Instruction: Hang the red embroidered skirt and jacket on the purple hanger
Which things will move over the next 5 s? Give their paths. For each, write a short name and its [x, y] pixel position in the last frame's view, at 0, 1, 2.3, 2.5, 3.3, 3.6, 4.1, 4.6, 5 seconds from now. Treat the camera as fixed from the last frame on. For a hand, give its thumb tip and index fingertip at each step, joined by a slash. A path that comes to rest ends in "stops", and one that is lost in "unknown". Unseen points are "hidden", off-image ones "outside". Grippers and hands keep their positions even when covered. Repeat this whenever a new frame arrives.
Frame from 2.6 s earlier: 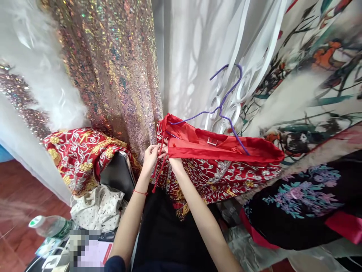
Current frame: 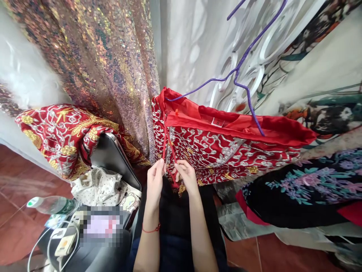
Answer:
red embroidered skirt: [215, 150] [217, 150] [217, 150] [218, 149] [212, 149] [204, 144] [206, 144] [213, 148] [211, 154]
left hand: [162, 159]/[163, 172] [165, 164]/[164, 161] [156, 157]/[158, 156] [159, 159]/[162, 160] [163, 126]/[158, 111] [168, 118]/[170, 116] [167, 117]/[169, 115] [173, 137]/[166, 131] [166, 137]/[164, 134]
right hand: [176, 165]/[177, 165] [168, 164]/[166, 163] [176, 163]/[176, 165] [190, 163]/[188, 164] [204, 163]/[204, 163] [203, 153]/[211, 149] [214, 164]/[211, 154] [177, 154]/[177, 145] [167, 139]/[163, 133]

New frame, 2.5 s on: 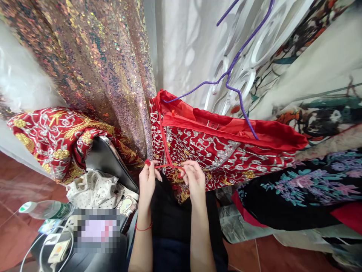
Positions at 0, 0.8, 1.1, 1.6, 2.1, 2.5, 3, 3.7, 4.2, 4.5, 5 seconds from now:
red embroidered skirt: [214, 151] [207, 152] [200, 146] [202, 146] [207, 150] [206, 156] [208, 159] [209, 159] [205, 157] stops
left hand: [154, 162]/[158, 162] [158, 129]/[153, 114] [163, 121]/[165, 119] [161, 119]/[164, 117] [168, 139]/[161, 133] [161, 139]/[159, 137] [148, 124]/[149, 127] [144, 115]/[149, 115] [172, 139]/[170, 135] [170, 126]/[168, 129] [149, 110]/[149, 114]
right hand: [185, 165]/[183, 166] [200, 165]/[200, 166] [200, 154]/[208, 150] [211, 165]/[208, 156] [172, 156]/[172, 147] [161, 142]/[158, 135] [188, 126]/[183, 136] [175, 127]/[167, 126] [168, 128]/[163, 129] [172, 122]/[169, 120] [193, 120]/[189, 119]

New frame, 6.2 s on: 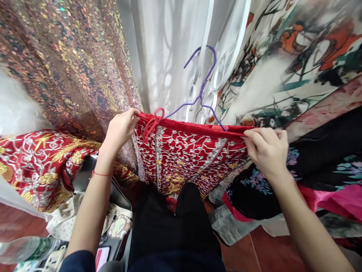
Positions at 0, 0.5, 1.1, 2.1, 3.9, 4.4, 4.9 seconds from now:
red embroidered skirt: [189, 155] [184, 155] [181, 154] [185, 158] [189, 164] stops
red and gold embroidered jacket: [40, 165] [40, 165] [40, 165] [40, 165] [79, 154] [116, 149] [117, 161]
left hand: [137, 120]/[139, 117] [145, 122]/[144, 128] [145, 121]/[142, 129] [143, 121]/[142, 129] [6, 159]/outside [94, 95]/[83, 82] [117, 107]/[112, 99]
right hand: [241, 138]/[239, 137] [229, 133]/[227, 137] [225, 132]/[222, 138] [231, 134]/[225, 137] [62, 119]/[68, 118] [128, 118]/[144, 117] [127, 129]/[133, 130]

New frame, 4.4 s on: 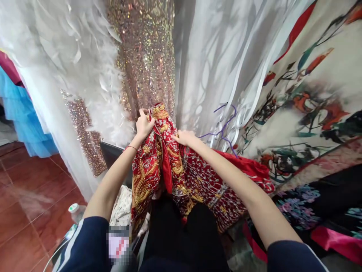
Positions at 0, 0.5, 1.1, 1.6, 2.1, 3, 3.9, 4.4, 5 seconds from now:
red and gold embroidered jacket: [156, 155] [154, 164] [159, 164] [159, 152] [166, 153] [193, 172] [194, 163] [191, 160] [179, 153]
left hand: [152, 119]/[148, 111] [162, 125]/[159, 120] [163, 120]/[160, 119] [160, 120]/[159, 118] [171, 119]/[174, 119] unknown
right hand: [169, 135]/[179, 135] [167, 143]/[169, 143] [164, 134]/[167, 131] [179, 120]/[179, 119] unknown

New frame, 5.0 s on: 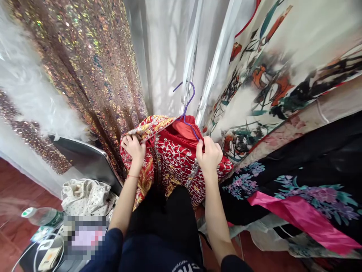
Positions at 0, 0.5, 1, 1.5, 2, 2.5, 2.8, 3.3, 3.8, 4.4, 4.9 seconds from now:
red embroidered skirt: [178, 162] [178, 162] [178, 162] [178, 162] [193, 169] [196, 171] [202, 172] [185, 163] [173, 151] stops
red and gold embroidered jacket: [146, 144] [133, 146] [161, 133] [141, 148] [149, 145] [161, 143] [171, 143] [173, 146] [170, 147] [193, 158] [187, 157]
left hand: [142, 142]/[137, 139] [131, 134]/[128, 133] [130, 126]/[130, 128] [150, 136]/[148, 135] [205, 149]/[200, 143] [202, 148]/[198, 142] [197, 154]/[201, 150] [219, 162]/[219, 157] [209, 170]/[211, 163] [190, 163]/[193, 160] [186, 162]/[187, 158]
right hand: [201, 141]/[199, 147] [207, 138]/[204, 142] [214, 144]/[212, 146] [217, 145]/[216, 146] [219, 146]/[217, 148] [250, 158]/[246, 157] [265, 174]/[264, 174] [251, 183]/[250, 182] [224, 181]/[215, 176] [219, 156]/[217, 162] [216, 163]/[206, 167]

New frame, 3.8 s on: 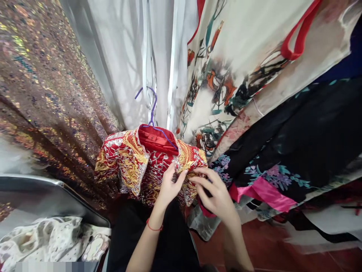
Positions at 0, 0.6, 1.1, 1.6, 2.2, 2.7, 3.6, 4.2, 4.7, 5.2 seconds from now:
red and gold embroidered jacket: [144, 159] [170, 165] [164, 165] [164, 170] [164, 170] [158, 174] [162, 166] [164, 172] [162, 172] [166, 170]
left hand: [187, 175]/[187, 166] [168, 172]/[170, 167] [164, 171]/[165, 165] [171, 196]/[169, 179] [163, 186]/[160, 184] [142, 176]/[142, 178] [120, 125]/[120, 133] [134, 146]/[129, 144] [133, 146]/[125, 152] [120, 174]/[118, 170]
right hand: [200, 183]/[192, 179] [193, 159]/[192, 164] [192, 165]/[184, 171] [196, 160]/[200, 163] [198, 170]/[200, 170] [184, 168]/[185, 173] [169, 140]/[170, 142] [174, 146]/[180, 136] [172, 143]/[177, 142] [172, 187]/[169, 191]

